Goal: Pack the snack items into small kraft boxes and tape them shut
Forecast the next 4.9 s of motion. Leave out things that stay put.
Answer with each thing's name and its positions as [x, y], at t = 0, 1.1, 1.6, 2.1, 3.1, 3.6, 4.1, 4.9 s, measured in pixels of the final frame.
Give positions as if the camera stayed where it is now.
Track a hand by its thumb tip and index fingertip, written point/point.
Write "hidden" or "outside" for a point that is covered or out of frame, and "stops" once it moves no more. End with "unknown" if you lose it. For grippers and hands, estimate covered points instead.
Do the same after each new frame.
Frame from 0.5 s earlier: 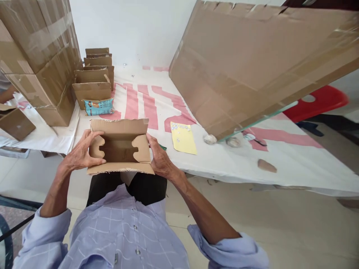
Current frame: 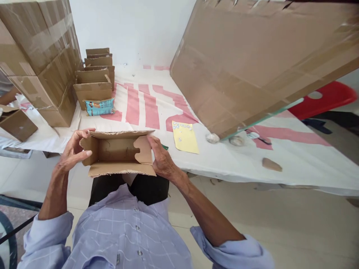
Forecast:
small open kraft box: [119, 152] [90, 116] [91, 106] [95, 94] [92, 94] stops
small open kraft box: [18, 124] [18, 124] [18, 124] [18, 124] outside [10, 132] [29, 137] [75, 138]
yellow snack box: hidden hidden hidden hidden hidden hidden [34, 127] [75, 129]
left hand: [91, 152]/[86, 140] [95, 136]/[91, 140] [96, 117]/[93, 124] [99, 103]/[98, 108] [8, 125]/outside unknown
right hand: [144, 157]/[146, 135] [103, 126]/[109, 102] [146, 141]/[145, 138] [150, 142]/[150, 140] [151, 145]/[152, 144] [151, 145]/[152, 144] [151, 145]/[152, 144] [149, 141]/[150, 135]

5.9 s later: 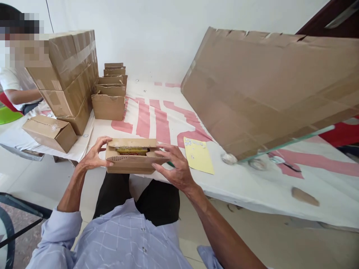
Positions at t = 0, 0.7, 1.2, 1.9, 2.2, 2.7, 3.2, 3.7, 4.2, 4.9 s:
small open kraft box: [132, 155] [133, 154] [134, 156] [134, 153] [137, 153] [145, 151] [135, 144] [134, 143] [140, 144] [142, 147]
yellow snack box: [131, 150] [132, 152] [133, 153] [134, 151] [136, 147] [149, 148] hidden hidden hidden hidden
small white label sticker: hidden hidden hidden hidden [110, 157] [123, 154] [121, 146] [131, 147] [135, 148] [138, 151]
left hand: [113, 165]/[113, 141] [112, 160]/[114, 137] [122, 169]/[115, 136] [112, 150]/[114, 135] [119, 172]/[115, 137] [133, 176]/[124, 137] [125, 167]/[121, 134] [136, 167]/[126, 134] [144, 169]/[131, 135] [145, 171]/[133, 137]
right hand: [153, 161]/[153, 153] [160, 172]/[153, 165] [158, 182]/[151, 168] [154, 164]/[151, 165] [160, 156]/[161, 160] [174, 158]/[173, 159] [175, 150]/[174, 146] [135, 152]/[134, 156] [139, 145]/[138, 151] [141, 145]/[139, 152]

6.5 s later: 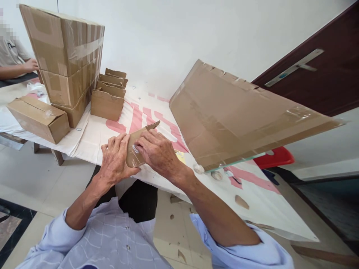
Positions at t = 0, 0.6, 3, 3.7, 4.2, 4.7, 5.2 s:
small open kraft box: [137, 146] [137, 147] hidden hidden hidden hidden [103, 138]
small white label sticker: [135, 149] [137, 149] [186, 145] [182, 148] [180, 152] [182, 151] [186, 151]
right hand: [138, 144]/[136, 147] [140, 144]/[138, 151] [185, 147]/[185, 149] [182, 150]/[180, 151] [181, 154]/[179, 154] unknown

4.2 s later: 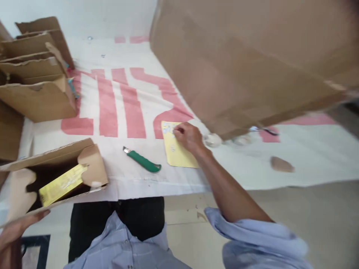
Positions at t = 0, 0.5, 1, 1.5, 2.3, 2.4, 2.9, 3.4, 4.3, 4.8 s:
small open kraft box: hidden hidden [42, 189] [56, 208] [51, 256] [54, 254] [45, 248] [49, 152] hidden hidden
yellow snack box: hidden hidden hidden [68, 178] [51, 241] [63, 225] [66, 196] [50, 198] [44, 207] [82, 179]
small white label sticker: [173, 131] [176, 138] [180, 151] [180, 151] hidden hidden hidden hidden hidden hidden

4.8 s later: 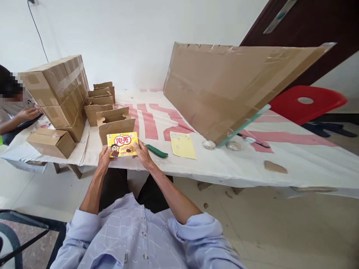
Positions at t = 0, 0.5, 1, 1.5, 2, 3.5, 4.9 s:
small open kraft box: [116, 125] [116, 125] [116, 125] [116, 125] [116, 125] [116, 125] [126, 137]
yellow snack box: [123, 145] [123, 145] [122, 130] [127, 144] [126, 146] [134, 150] [158, 124]
left hand: [113, 145]/[114, 146] [113, 144]/[114, 147] [106, 131]/[110, 129] [116, 146]/[115, 142] [118, 148]/[117, 145] [125, 153]/[124, 147] [109, 151]/[109, 132]
right hand: [133, 143]/[131, 139] [134, 143]/[132, 138] [139, 126]/[135, 116] [137, 144]/[134, 134] [135, 148]/[133, 138] [141, 159]/[141, 150] [160, 133]/[165, 132]

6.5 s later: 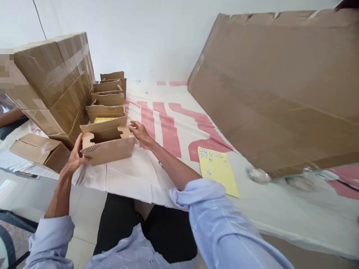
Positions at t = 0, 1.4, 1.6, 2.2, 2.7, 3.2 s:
small open kraft box: [108, 142] [112, 113] stops
small white label sticker: [84, 152] [84, 152] [84, 152] [84, 152] [86, 155] [96, 159]
left hand: [93, 158]/[85, 134] [119, 125]/[115, 122] [113, 149]/[112, 146] [92, 175]/[95, 175] [94, 178]/[98, 178] [91, 169]/[93, 168]
right hand: [126, 128]/[127, 122] [176, 178]/[174, 171] [177, 181]/[175, 172] [87, 155]/[85, 156] [89, 155]/[87, 157] [93, 156]/[96, 158]

